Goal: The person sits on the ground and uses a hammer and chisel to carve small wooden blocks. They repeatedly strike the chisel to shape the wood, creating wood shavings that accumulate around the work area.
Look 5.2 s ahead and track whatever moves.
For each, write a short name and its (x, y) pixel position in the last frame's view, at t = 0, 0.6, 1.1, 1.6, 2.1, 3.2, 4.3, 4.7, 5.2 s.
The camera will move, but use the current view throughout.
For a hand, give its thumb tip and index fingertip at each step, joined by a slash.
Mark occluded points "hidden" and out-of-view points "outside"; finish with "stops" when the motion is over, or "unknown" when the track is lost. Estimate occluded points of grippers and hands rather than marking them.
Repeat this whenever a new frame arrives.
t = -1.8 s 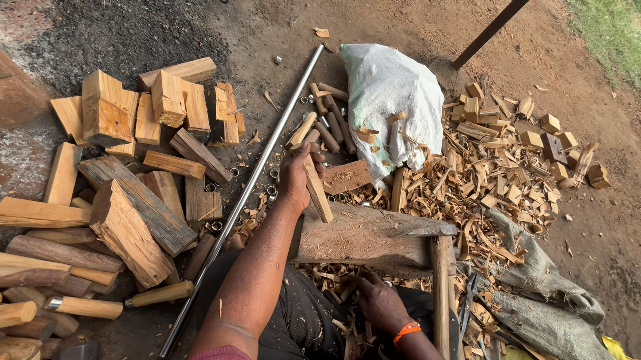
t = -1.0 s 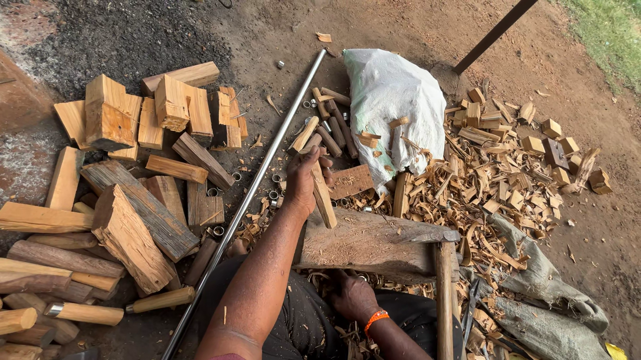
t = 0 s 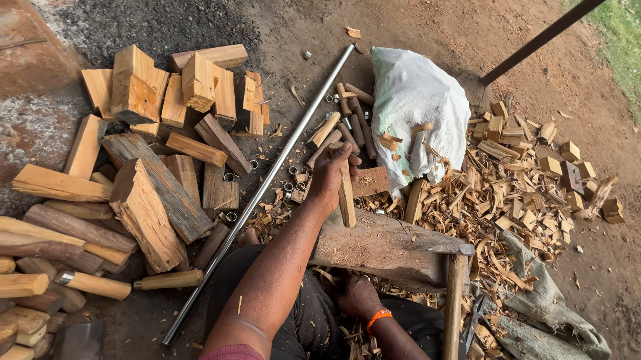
short squared wooden stick: (346, 192) (346, 189) (346, 188) (347, 190) (347, 190) (339, 190) (393, 263) (386, 263) (384, 263)
left hand: (348, 145)/(353, 151) (352, 142)/(356, 149) (349, 141)/(353, 149) (352, 144)/(356, 151) (353, 146)/(357, 153) (344, 145)/(348, 152) (302, 276)/(288, 251) (308, 270)/(322, 261) (367, 288)/(377, 277)
right hand: (331, 290)/(345, 274) (358, 289)/(355, 277) (401, 305)/(403, 273) (333, 291)/(347, 270) (331, 290)/(345, 276) (362, 282)/(361, 275) (380, 282)/(384, 263) (376, 282)/(382, 261) (374, 282)/(382, 262)

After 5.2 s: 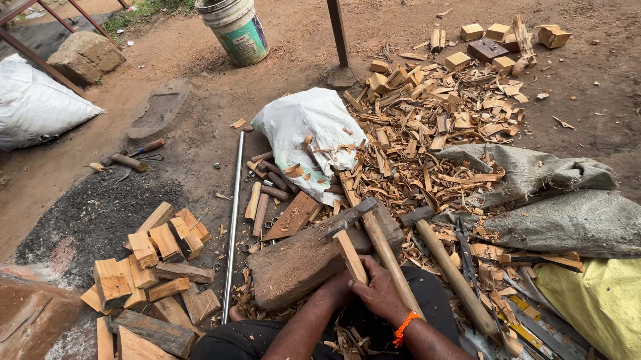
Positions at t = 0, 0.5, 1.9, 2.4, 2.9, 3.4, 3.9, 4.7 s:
left hand: (372, 288)/(376, 272) (341, 303)/(350, 291) (349, 283)/(348, 280) (352, 283)/(351, 277) (344, 288)/(348, 288) (293, 177)/(291, 130) (305, 313)/(312, 302) (344, 291)/(350, 277)

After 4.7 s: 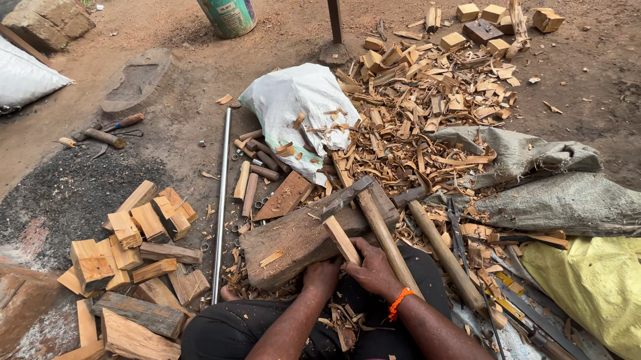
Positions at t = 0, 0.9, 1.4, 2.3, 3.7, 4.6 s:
left hand: (335, 270)/(340, 257) (327, 266)/(329, 261) (299, 209)/(289, 180) (312, 276)/(288, 276) (341, 268)/(343, 266) (310, 272)/(317, 267)
right hand: (347, 265)/(348, 242) (344, 266)/(343, 243) (343, 259)/(345, 240) (336, 258)/(335, 238) (348, 262)/(347, 242) (348, 259)/(347, 240)

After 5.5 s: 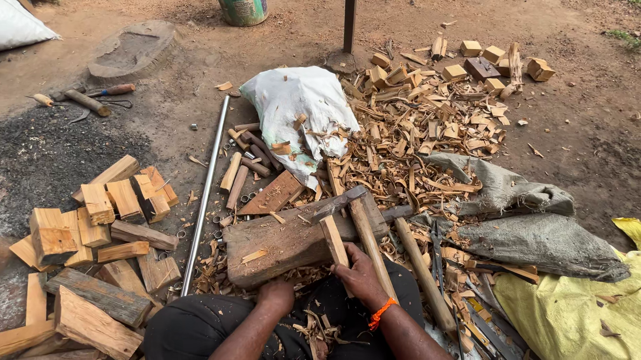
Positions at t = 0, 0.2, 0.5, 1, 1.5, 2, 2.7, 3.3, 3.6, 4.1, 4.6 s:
short squared wooden stick: (335, 245) (336, 245) (338, 244) (328, 229) (254, 216) (257, 218) (271, 203) (263, 226) (249, 234) (268, 231) (289, 200)
wooden-handled adze hammer: (369, 240) (369, 240) (369, 240) (369, 240) (399, 249) (376, 239) (342, 256) (351, 252) (340, 249) (333, 243) (397, 223)
left hand: (281, 298)/(299, 277) (286, 295)/(298, 282) (289, 289)/(294, 289) (328, 231)/(319, 215) (218, 193)/(264, 192) (233, 189)/(265, 187) (262, 189)/(276, 189) (258, 194)/(272, 192) (238, 199)/(242, 194) (279, 183)/(282, 190) (292, 188)/(291, 170)
right hand: (333, 266)/(333, 249) (334, 267)/(335, 248) (337, 266)/(338, 248) (327, 262)/(337, 229) (392, 260)/(408, 233) (375, 274)/(381, 227) (347, 284)/(341, 236) (356, 280)/(354, 234) (348, 279)/(344, 234) (345, 277)/(338, 231) (408, 260)/(407, 215)

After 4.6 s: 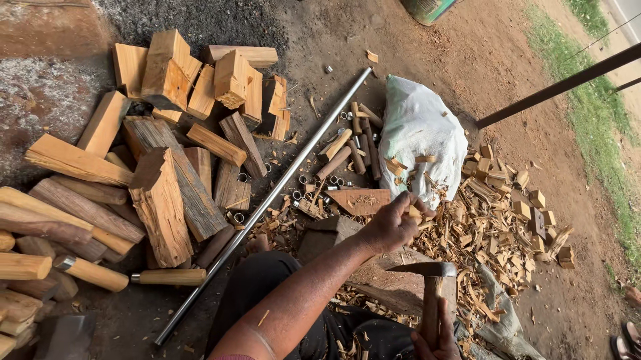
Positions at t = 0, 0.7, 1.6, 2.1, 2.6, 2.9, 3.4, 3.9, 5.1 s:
short squared wooden stick: (397, 230) (373, 230) (370, 233) (367, 231) (368, 233) (372, 231) (370, 231) (368, 233) (382, 243)
wooden-handled adze hammer: (434, 303) (422, 321) (468, 308) (440, 302) (437, 307) (410, 301) (401, 305) (401, 302) (457, 311)
left hand: (411, 226)/(422, 210) (396, 201)/(403, 204) (387, 204)/(381, 216) (385, 200)/(380, 211) (388, 202)/(385, 209) (391, 206)/(387, 213) (387, 203)/(383, 210) (390, 205)/(382, 212) (403, 216)/(401, 226)
right hand: (416, 334)/(447, 304) (407, 327)/(437, 288) (436, 333)/(481, 281) (412, 339)/(451, 288) (416, 347)/(450, 297) (388, 330)/(414, 270) (385, 332)/(406, 277) (388, 331)/(411, 284) (431, 344)/(466, 296)

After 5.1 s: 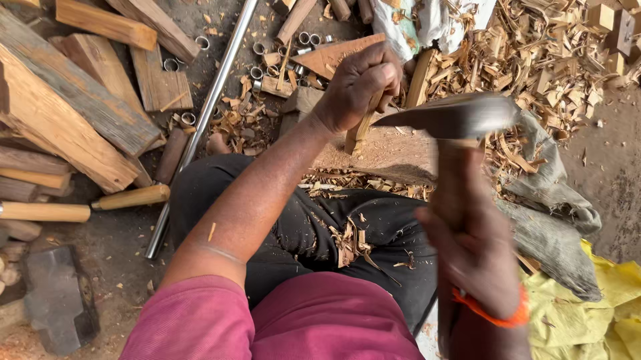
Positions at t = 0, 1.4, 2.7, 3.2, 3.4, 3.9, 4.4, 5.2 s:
short squared wooden stick: (366, 113) (363, 110) (363, 111) (363, 110) (363, 108) (357, 99) (354, 92) (364, 98)
wooden-handled adze hammer: (456, 185) (420, 179) (429, 184) (418, 180) (454, 181) (423, 196) (413, 200) (411, 200)
left hand: (390, 68)/(390, 84) (381, 62)/(384, 79) (385, 64)/(386, 81) (384, 60)/(383, 77) (384, 61)/(385, 78) (372, 47)/(378, 61) (373, 28)/(378, 45) (388, 57)/(384, 64)
right hand: (428, 222)/(468, 165) (406, 210)/(432, 155) (394, 212)/(426, 145) (393, 202)/(426, 116) (428, 216)/(474, 146) (403, 214)/(432, 156) (395, 213)/(428, 169) (390, 211)/(425, 164)

